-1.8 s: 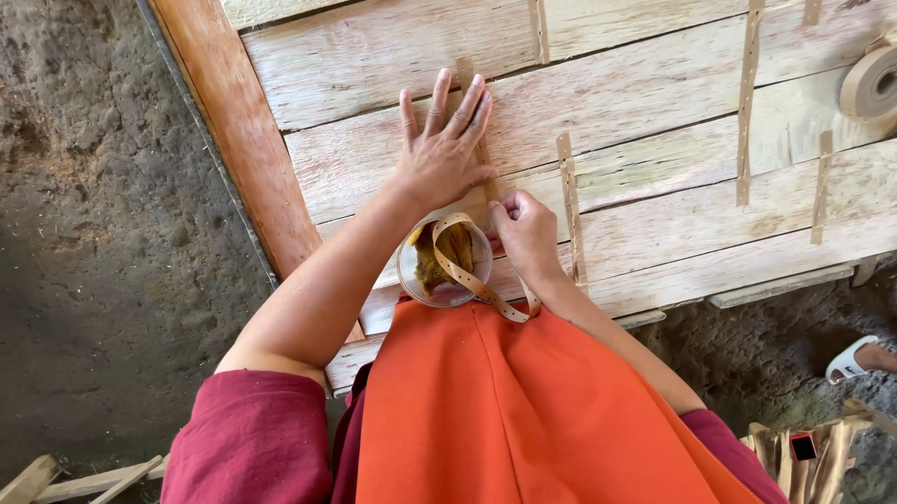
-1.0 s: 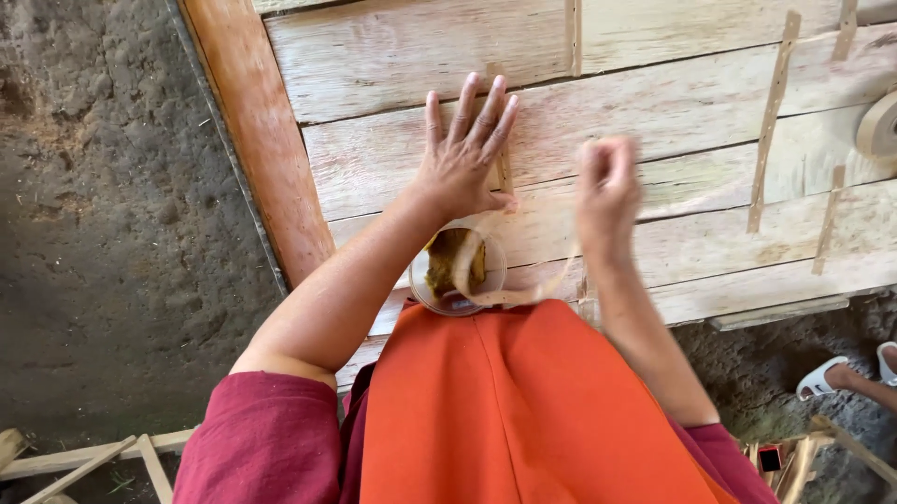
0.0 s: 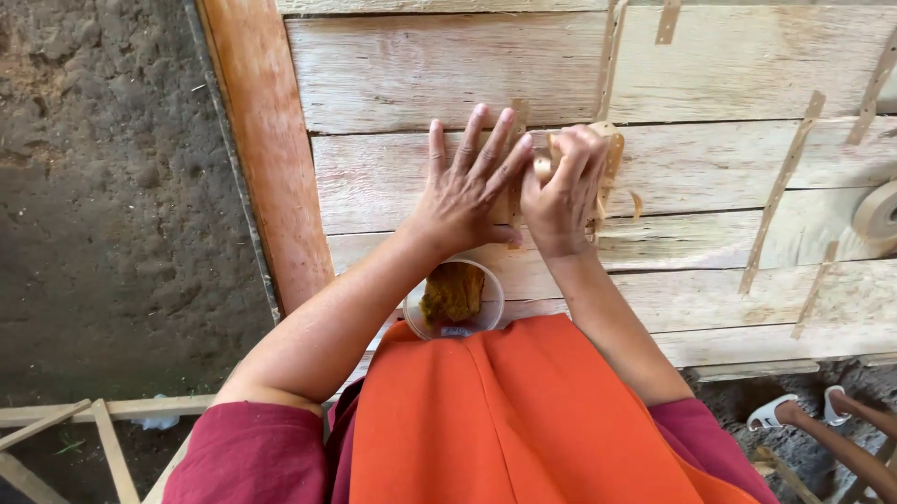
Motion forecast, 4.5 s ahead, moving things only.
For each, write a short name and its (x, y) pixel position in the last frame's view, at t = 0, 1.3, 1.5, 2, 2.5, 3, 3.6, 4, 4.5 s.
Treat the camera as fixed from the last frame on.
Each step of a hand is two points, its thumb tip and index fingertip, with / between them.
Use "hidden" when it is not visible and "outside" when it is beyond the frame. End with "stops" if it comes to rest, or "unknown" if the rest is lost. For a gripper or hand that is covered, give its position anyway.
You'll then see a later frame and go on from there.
perforated brown paper tape strip: (611, 161) (654, 203) (655, 215) (578, 264) (592, 362) (554, 318) (564, 209) (606, 283) (579, 276)
left hand: (515, 249)/(533, 141) (533, 238)/(534, 144) (512, 210)/(533, 139) (563, 248)/(584, 230) (617, 269)/(617, 227) (539, 292)/(540, 283) (529, 268)/(532, 255) (552, 177)/(571, 155) (562, 161)/(605, 122)
right hand: (530, 147)/(553, 144) (501, 235)/(554, 204) (499, 253)/(550, 218) (669, 257)/(668, 254) (632, 289)/(665, 259) (519, 303)/(522, 275) (547, 285)/(541, 299) (624, 163)/(609, 175) (599, 141)/(587, 161)

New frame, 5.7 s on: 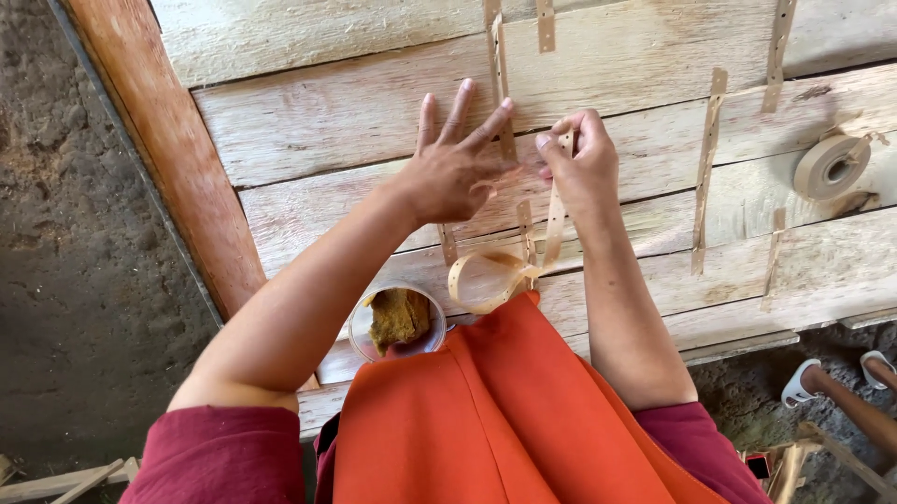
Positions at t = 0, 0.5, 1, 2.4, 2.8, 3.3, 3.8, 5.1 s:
perforated brown paper tape strip: (521, 273) (523, 274) (484, 316) (359, 464) (278, 473) (228, 328) (202, 198) (183, 156)
left hand: (485, 194)/(528, 162) (493, 128)/(484, 72) (471, 337)/(495, 345) outside outside (272, 372)/(288, 374) (103, 107)/(27, 29) (107, 47)/outside
right hand: (541, 138)/(555, 138) (527, 141)/(547, 140) (543, 236)/(528, 207) (414, 361)/(377, 327) (287, 429)/(270, 369) (53, 180)/(74, 146) outside outside/(110, 16)

